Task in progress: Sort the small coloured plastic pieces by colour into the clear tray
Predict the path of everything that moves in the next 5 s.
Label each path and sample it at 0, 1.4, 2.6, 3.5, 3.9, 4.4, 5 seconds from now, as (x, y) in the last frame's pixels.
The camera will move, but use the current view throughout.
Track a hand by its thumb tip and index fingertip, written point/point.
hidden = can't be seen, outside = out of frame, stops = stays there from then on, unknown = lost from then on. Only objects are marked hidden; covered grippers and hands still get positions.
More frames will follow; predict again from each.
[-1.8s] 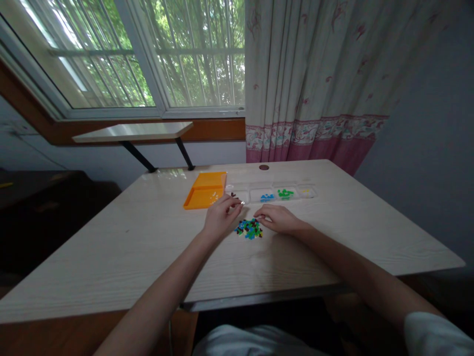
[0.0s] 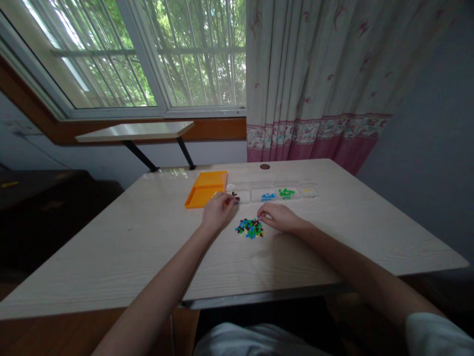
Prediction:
small blue plastic piece: hidden (254, 213) (268, 197) hidden hidden hidden hidden
small brown plastic piece: hidden hidden hidden (249, 212) (253, 214) (252, 210) (245, 201)
left hand: (235, 201)/(235, 201) (250, 215)/(251, 214) (240, 219)/(241, 221) (248, 211)/(248, 214) (252, 214)/(252, 217) (250, 211)/(250, 211) (243, 202)/(244, 201)
right hand: (260, 218)/(258, 217) (259, 214)/(257, 213) (271, 199)/(268, 198) (259, 211)/(256, 210) (257, 215)/(255, 215) stops

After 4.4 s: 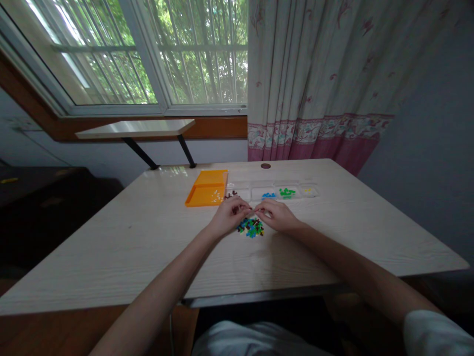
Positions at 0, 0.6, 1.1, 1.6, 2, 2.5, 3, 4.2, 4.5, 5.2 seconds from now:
small brown plastic piece: (252, 209) (245, 200) (243, 199) (229, 193) hidden hidden hidden hidden hidden hidden
small white plastic piece: hidden hidden hidden hidden hidden (254, 215) (253, 211) (241, 197) (241, 197) (210, 189)
left hand: (251, 210)/(250, 210) (243, 201)/(244, 200) (242, 200)/(243, 199) (228, 193)/(226, 194) (241, 203)/(240, 204) (254, 217)/(252, 216) (250, 211)/(251, 210) (239, 201)/(241, 199) (239, 201)/(240, 199) (209, 190)/(206, 191)
right hand: (258, 214)/(255, 213) (259, 216)/(253, 216) (263, 214)/(256, 213) (262, 214)/(259, 214) (262, 213)/(260, 214) (259, 213)/(258, 212) (258, 212)/(257, 212) (264, 224)/(260, 224) (263, 223)/(260, 223) (262, 218)/(260, 218)

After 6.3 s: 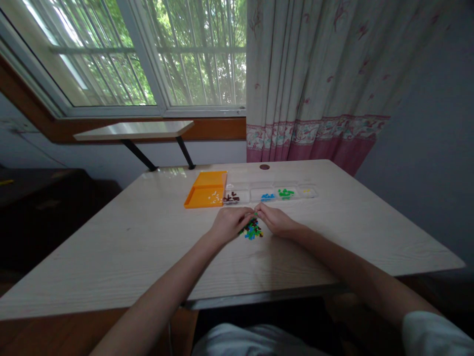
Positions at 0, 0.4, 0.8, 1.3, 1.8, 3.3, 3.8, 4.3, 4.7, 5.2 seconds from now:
small green plastic piece: (255, 213) (253, 211) (253, 213) (261, 205) (272, 197) hidden hidden hidden hidden hidden
small blue plastic piece: hidden hidden hidden hidden hidden (249, 216) (251, 216) (253, 214) (265, 203) (273, 193)
left hand: (252, 216)/(254, 214) (249, 213)/(250, 213) (250, 215)/(251, 215) (244, 218)/(245, 219) (235, 231)/(235, 233) (248, 215)/(247, 219) (251, 215)/(251, 219) (251, 215)/(251, 218) (251, 227)/(247, 224) (249, 239)/(246, 237)
right hand: (258, 214)/(256, 216) (257, 213)/(255, 212) (256, 216)/(256, 213) (264, 207)/(262, 206) (274, 198)/(271, 199) (256, 217)/(252, 210) (255, 218)/(254, 217) (255, 219)/(254, 216) (267, 205)/(265, 204) (275, 196)/(274, 195)

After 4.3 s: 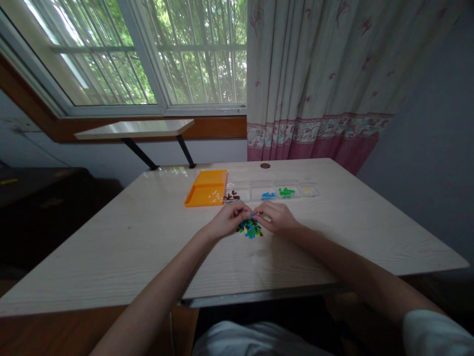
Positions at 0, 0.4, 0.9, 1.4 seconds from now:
small blue plastic piece: (253, 213) (265, 202) (274, 192) (272, 192)
left hand: (251, 214)/(251, 216) (251, 225)/(248, 223) (249, 238)/(247, 236) (247, 224)/(244, 226)
right hand: (255, 217)/(255, 215) (267, 204)/(265, 202) (276, 195)/(275, 194) (275, 194)/(274, 194)

